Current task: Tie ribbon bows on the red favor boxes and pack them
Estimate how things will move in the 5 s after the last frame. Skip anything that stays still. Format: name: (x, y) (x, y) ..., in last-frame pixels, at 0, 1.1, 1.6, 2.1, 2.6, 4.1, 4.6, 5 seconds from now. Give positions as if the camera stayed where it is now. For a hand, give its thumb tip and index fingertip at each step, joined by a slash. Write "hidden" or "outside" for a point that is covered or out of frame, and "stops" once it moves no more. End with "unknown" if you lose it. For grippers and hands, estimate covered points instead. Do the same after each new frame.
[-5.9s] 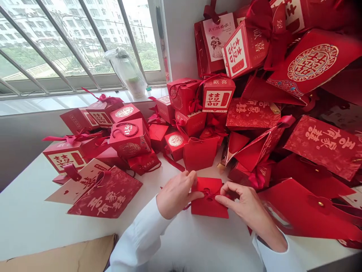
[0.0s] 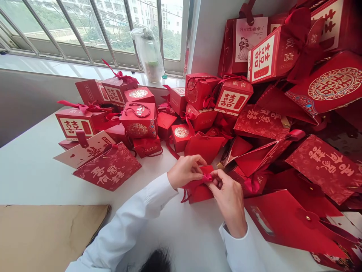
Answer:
left hand: (202, 178)/(207, 169) (206, 177)/(204, 163) (193, 172)/(196, 162) (189, 169)/(194, 165) (205, 180)/(203, 181) (200, 162)/(200, 171) (197, 173)/(195, 176) (200, 166)/(197, 171)
right hand: (206, 177)/(209, 181) (212, 174)/(212, 170) (214, 174)/(219, 164) (217, 173)/(222, 164) (217, 173)/(223, 163) (220, 177)/(222, 168) (215, 179)/(219, 169) (215, 177)/(219, 166)

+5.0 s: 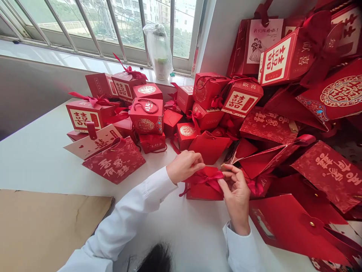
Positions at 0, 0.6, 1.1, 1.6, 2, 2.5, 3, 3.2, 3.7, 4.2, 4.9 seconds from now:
crimson satin ribbon: (207, 179) (215, 177) (216, 177) (216, 177) (216, 177) (215, 176) (217, 177) (217, 177) (216, 177) (217, 177) (210, 180)
left hand: (206, 165)/(202, 170) (216, 171)/(211, 175) (218, 171)/(214, 175) (217, 172)/(215, 176) (217, 173)/(214, 178) (214, 182)/(209, 180) (219, 186)/(212, 181) (215, 184)/(211, 181) (212, 184)/(210, 181) (211, 184)/(210, 182) (192, 176)/(187, 173)
right hand: (219, 176)/(225, 166) (222, 177)/(226, 167) (219, 178)/(219, 173) (220, 177)/(223, 168) (219, 176)/(220, 168) (224, 176)/(220, 167) (225, 174)/(225, 164) (224, 175)/(226, 164) (225, 175)/(225, 164) (223, 176)/(227, 163) (223, 175)/(223, 167)

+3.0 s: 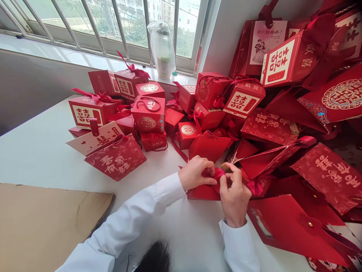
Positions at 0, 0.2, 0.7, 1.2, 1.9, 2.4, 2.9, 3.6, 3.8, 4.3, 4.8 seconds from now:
crimson satin ribbon: (217, 176) (217, 176) (217, 176) (217, 176) (210, 178) (213, 180) (211, 179) (215, 177) (215, 178) (212, 180) (209, 183)
left hand: (220, 185)/(212, 179) (215, 183)/(211, 180) (212, 182)/(210, 180) (211, 183)/(210, 180) (192, 174)/(188, 171) (196, 201)/(198, 210) (184, 197)/(189, 200) (202, 186)/(202, 195) (201, 190)/(199, 199) (195, 194)/(199, 199) (198, 195)/(192, 197)
right hand: (225, 173)/(225, 164) (224, 174)/(226, 164) (225, 174)/(226, 164) (224, 175)/(228, 162) (223, 174)/(224, 166) (225, 175)/(219, 170) stops

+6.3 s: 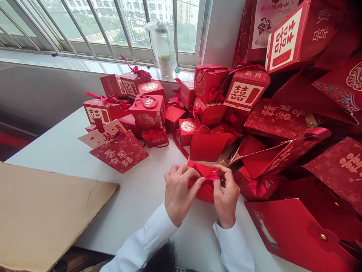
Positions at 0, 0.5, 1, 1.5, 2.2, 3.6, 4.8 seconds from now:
crimson satin ribbon: (209, 178) (209, 178) (202, 179) (204, 178) (206, 178) (200, 178) (200, 181)
left hand: (203, 177)/(200, 182) (199, 176)/(199, 183) (194, 167)/(197, 161) (200, 162)/(196, 172) (205, 172)/(202, 176) (195, 164)/(189, 173) (194, 174)/(195, 172)
right hand: (218, 176)/(215, 167) (220, 180)/(215, 166) (219, 177)/(215, 167) (219, 178)/(214, 167) (218, 177)/(214, 167) (217, 177)/(217, 165) (211, 199)/(211, 190)

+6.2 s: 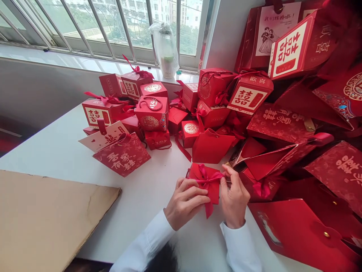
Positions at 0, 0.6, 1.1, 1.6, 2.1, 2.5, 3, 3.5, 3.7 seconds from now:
left hand: (208, 199)/(211, 200) (207, 183)/(212, 181) (205, 171)/(202, 174) (201, 173)/(201, 176) (209, 178)/(210, 180) (204, 179)/(207, 181) (204, 176)/(205, 180) (197, 164)/(199, 161) (202, 163)/(200, 158)
right hand: (225, 175)/(223, 165) (223, 175)/(217, 171) (223, 177)/(218, 171) (224, 177)/(218, 170) (224, 177)/(217, 171) (224, 176)/(218, 170) (224, 175)/(220, 167) (223, 178)/(226, 168) (231, 177)/(226, 169)

